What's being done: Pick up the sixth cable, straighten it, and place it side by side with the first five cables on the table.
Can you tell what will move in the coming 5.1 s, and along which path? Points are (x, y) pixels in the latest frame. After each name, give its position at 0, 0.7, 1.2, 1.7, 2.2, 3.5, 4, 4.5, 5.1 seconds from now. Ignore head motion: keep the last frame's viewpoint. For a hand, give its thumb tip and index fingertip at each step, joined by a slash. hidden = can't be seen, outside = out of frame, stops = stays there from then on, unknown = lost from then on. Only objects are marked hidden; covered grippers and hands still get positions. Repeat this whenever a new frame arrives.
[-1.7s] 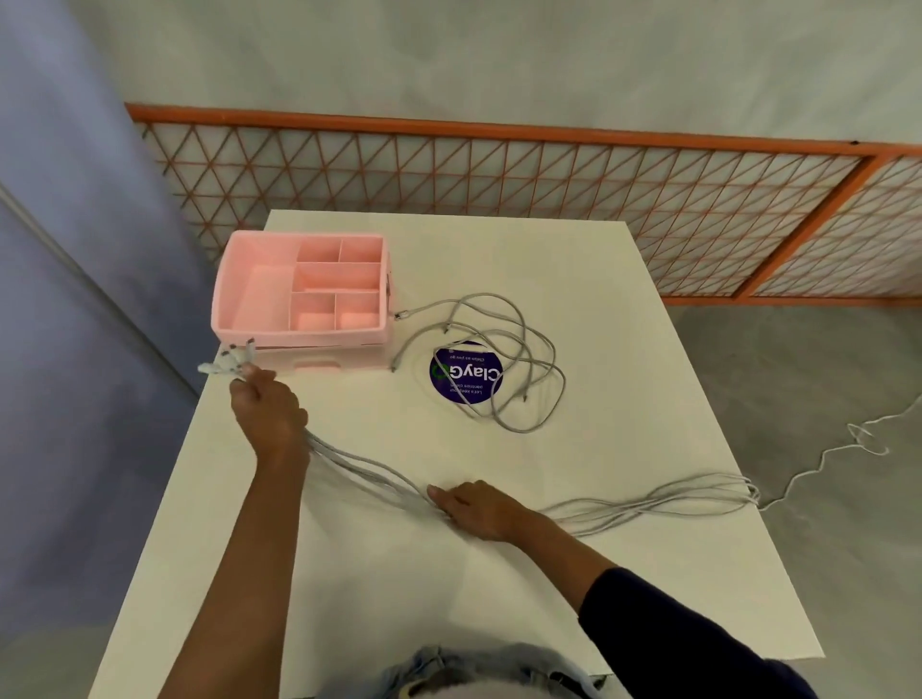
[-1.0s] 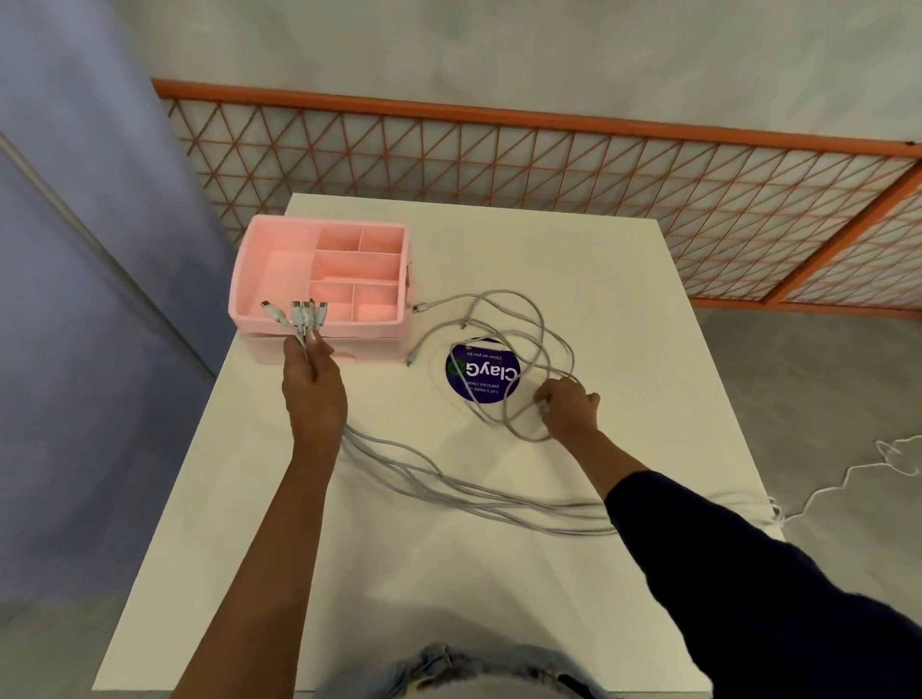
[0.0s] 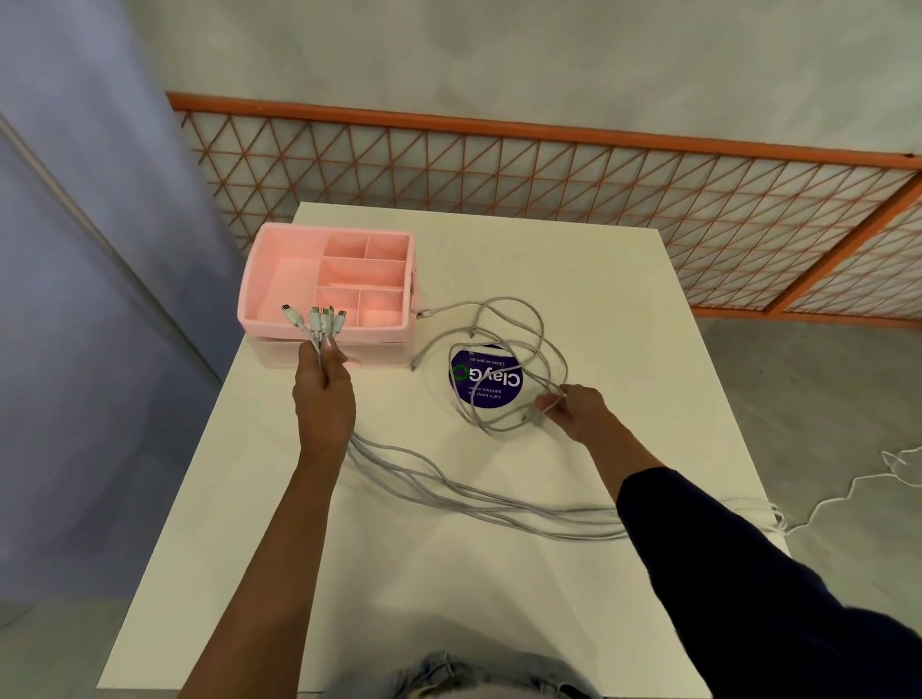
bundle of grey cables: (497, 509) (492, 508) (498, 512) (499, 520) (510, 528) (495, 510) (483, 499) (477, 487) (474, 473)
grey charging cable: (530, 349) (528, 337) (498, 333) (462, 414) (463, 422) (485, 409) (526, 463) stops
left hand: (325, 342)/(339, 356) (327, 340)/(342, 354) (354, 323)/(367, 342) (380, 327)/(395, 314) (377, 325)/(398, 347) (297, 323)/(313, 348) (296, 302)/(311, 329) (248, 331)/(287, 335) (261, 390)/(270, 385)
right hand: (564, 398)/(553, 392) (585, 373)/(583, 371) (544, 225)/(539, 230) (403, 328)/(408, 322) (412, 305)/(410, 317) (475, 405)/(483, 425) (340, 437)/(354, 454) (385, 425)/(419, 460) (375, 419)/(416, 464)

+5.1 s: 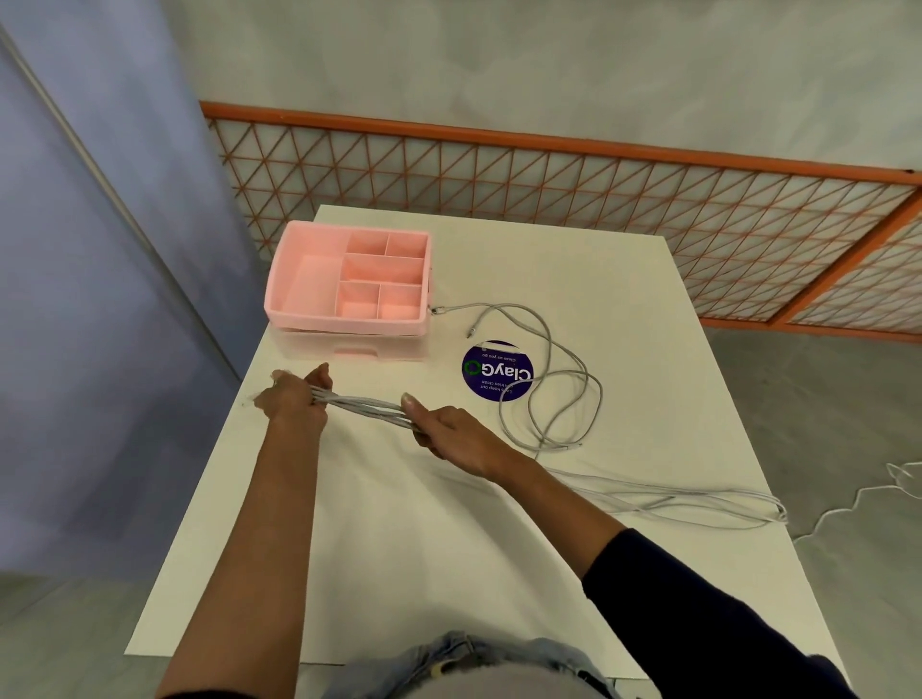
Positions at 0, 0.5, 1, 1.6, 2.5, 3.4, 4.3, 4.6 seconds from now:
bundle of grey cables: (490, 455) (499, 459) (493, 465) (503, 466) (508, 473) (511, 481) (517, 490) (536, 495)
grey charging cable: (542, 444) (539, 444) (540, 445) (540, 445) (570, 396) (583, 326) (571, 409) (607, 410)
left hand: (288, 374)/(296, 370) (320, 392)/(373, 375) (308, 362)/(341, 371) (339, 363)/(375, 367) (330, 358)/(346, 375) (337, 366)/(352, 382) (352, 364)/(371, 382) (401, 355)/(414, 390)
right hand: (400, 398)/(437, 442) (407, 381)/(448, 420) (395, 417)/(428, 454) (408, 392)/(435, 436) (566, 393)/(592, 424) (623, 262)/(634, 284) (611, 334)/(597, 336) (669, 336)/(672, 320)

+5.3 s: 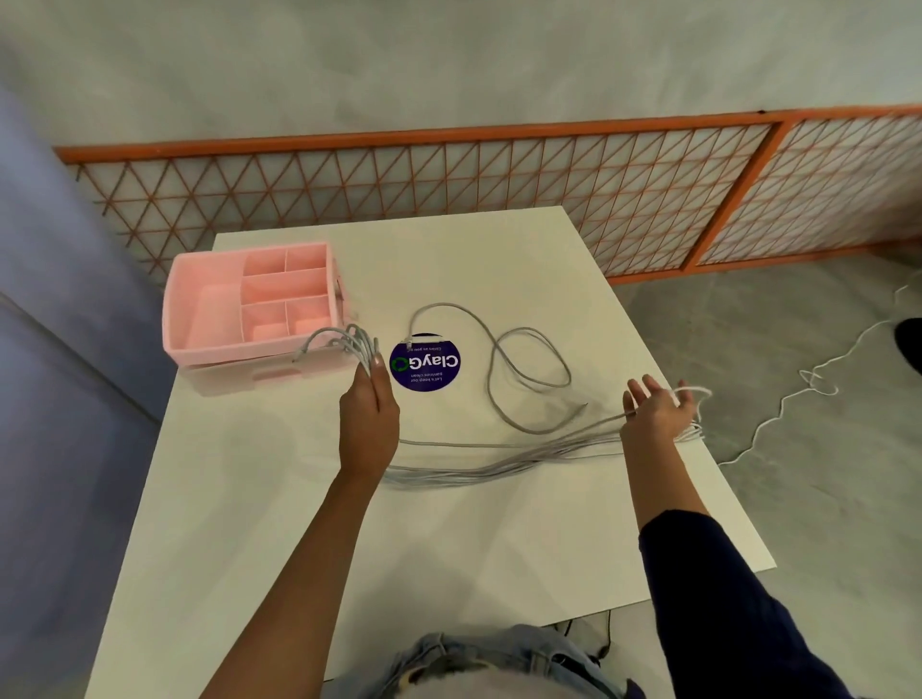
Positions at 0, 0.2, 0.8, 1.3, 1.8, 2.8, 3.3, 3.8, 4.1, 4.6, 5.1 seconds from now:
bundle of grey cables: (490, 470) (490, 473) (531, 463) (480, 489) (484, 465) (463, 488) (460, 494) (446, 485) (437, 471) (431, 446) (426, 445)
left hand: (374, 359)/(388, 377) (379, 361)/(390, 384) (362, 350)/(377, 385) (336, 334)/(349, 369) (300, 331)/(315, 365) (262, 334)/(300, 346) (223, 312)/(234, 319) (271, 314)/(282, 335) (281, 303)/(286, 325) (294, 295)/(299, 318) (287, 304)/(291, 331)
right hand: (666, 394)/(679, 380) (649, 412)/(668, 415) (415, 467)/(388, 428) (414, 461)/(435, 487) (538, 486)/(543, 498) (362, 439)/(384, 453) (391, 459)/(412, 470) (431, 443)/(420, 430) (438, 401)/(425, 404) (434, 362)/(418, 331) (419, 358)/(405, 336)

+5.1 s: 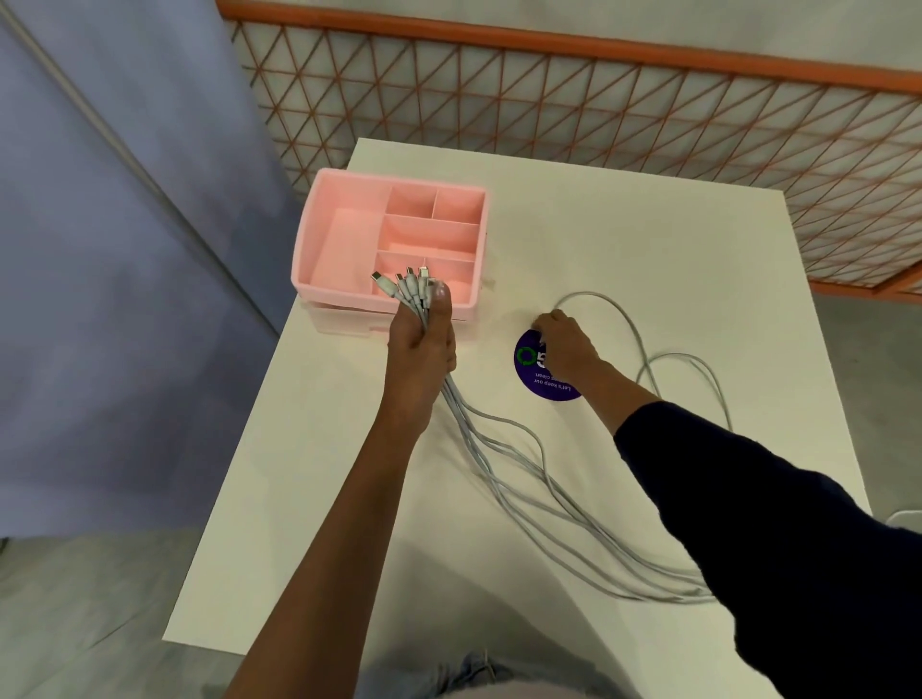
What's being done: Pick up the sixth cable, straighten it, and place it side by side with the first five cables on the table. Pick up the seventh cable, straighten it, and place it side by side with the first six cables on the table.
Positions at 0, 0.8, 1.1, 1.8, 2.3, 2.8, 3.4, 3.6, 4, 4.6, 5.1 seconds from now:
bundle of grey cables: (569, 529) (593, 576) (603, 599) (607, 618) (593, 601) (562, 532) (575, 570) (593, 571) (598, 572) (574, 535) (588, 531)
grey charging cable: (680, 366) (618, 453) (628, 457) (658, 476) (666, 497) (653, 495) (658, 486) (678, 483) (672, 498) (652, 484) (694, 456)
left hand: (441, 288)/(439, 326) (454, 304)/(466, 312) (475, 310)/(496, 303) (469, 297)/(489, 348) (437, 293)/(451, 351) (331, 259)/(368, 317) (343, 281)/(369, 334) (378, 283)/(396, 334) (424, 294)/(428, 345) (611, 422)/(590, 410) (635, 488)/(594, 482)
right hand: (549, 356)/(540, 323) (496, 327)/(493, 311) (499, 345)/(504, 328) (510, 367)/(477, 460) (511, 430)/(519, 499) (563, 491)/(570, 517) (610, 511)/(617, 522) (676, 484)/(712, 460) (774, 436)/(721, 435) (797, 417)/(818, 392) (918, 464)/outside

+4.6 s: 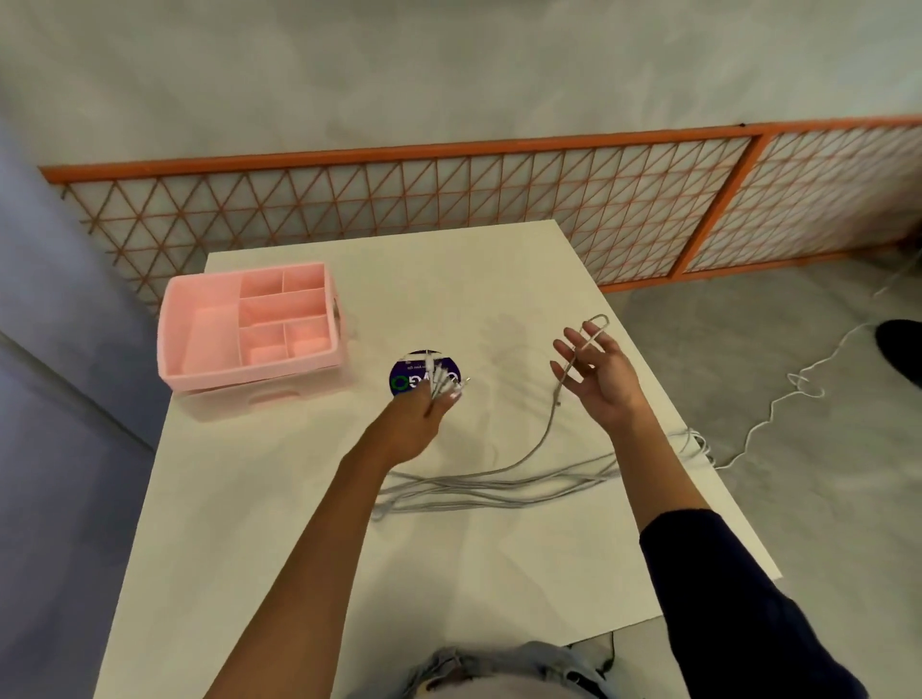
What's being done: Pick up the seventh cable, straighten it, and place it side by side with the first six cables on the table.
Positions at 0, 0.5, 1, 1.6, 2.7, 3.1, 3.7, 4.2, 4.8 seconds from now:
bundle of grey cables: (461, 491) (483, 495) (484, 492) (478, 491) (443, 446) (445, 452) (454, 464) (458, 467) (447, 520)
grey charging cable: (533, 450) (564, 415) (574, 441) (579, 446) hidden hidden hidden hidden hidden
left hand: (454, 388)/(445, 392) (503, 443)/(477, 455) (507, 436)/(485, 451) (465, 360)/(454, 379) (173, 298)/(205, 344) (196, 326)/(230, 365) (270, 320)/(290, 356) (225, 315)/(264, 339) (251, 319)/(259, 379)
right hand: (576, 346)/(580, 325) (650, 350)/(661, 338) (675, 424)/(682, 416) (497, 468)/(480, 431) (513, 467)/(529, 474) (532, 476)/(549, 489) (412, 467)/(418, 417) (313, 394)/(332, 408) (320, 410)/(349, 440)

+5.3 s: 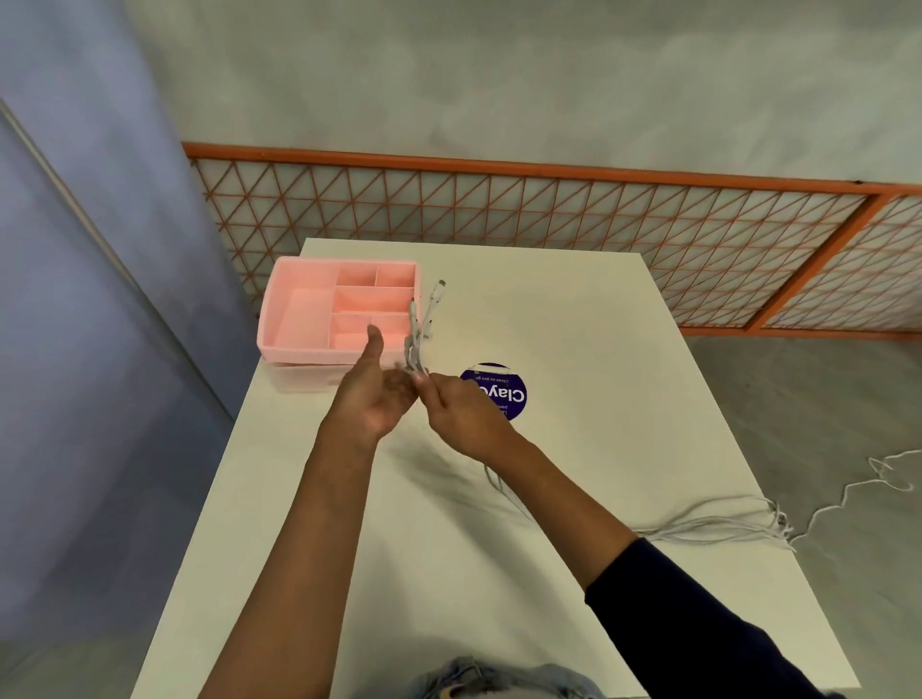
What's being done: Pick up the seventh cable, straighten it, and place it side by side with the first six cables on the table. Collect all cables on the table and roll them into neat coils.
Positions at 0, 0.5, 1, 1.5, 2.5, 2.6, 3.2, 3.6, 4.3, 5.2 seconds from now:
bundle of grey cables: (519, 506) (516, 504) (526, 504) (502, 453) (500, 426) (496, 444) (479, 441) (487, 440) (495, 446) (488, 420)
left hand: (381, 322)/(424, 357) (357, 320)/(384, 345) (345, 301)/(357, 349) (231, 301)/(269, 347) (198, 322)/(246, 361) (196, 326)/(244, 364) (153, 341)/(208, 374) (171, 349)/(225, 383) (197, 315)/(225, 363) (483, 449)/(434, 416)
right hand: (414, 376)/(420, 412) (392, 388)/(424, 428) (407, 407)/(407, 429) (442, 412)/(467, 457) (445, 420)/(446, 435) (447, 424)/(449, 455) (479, 423)/(525, 457) (486, 426)/(523, 452) (525, 432)/(549, 453) (488, 393)/(493, 422)

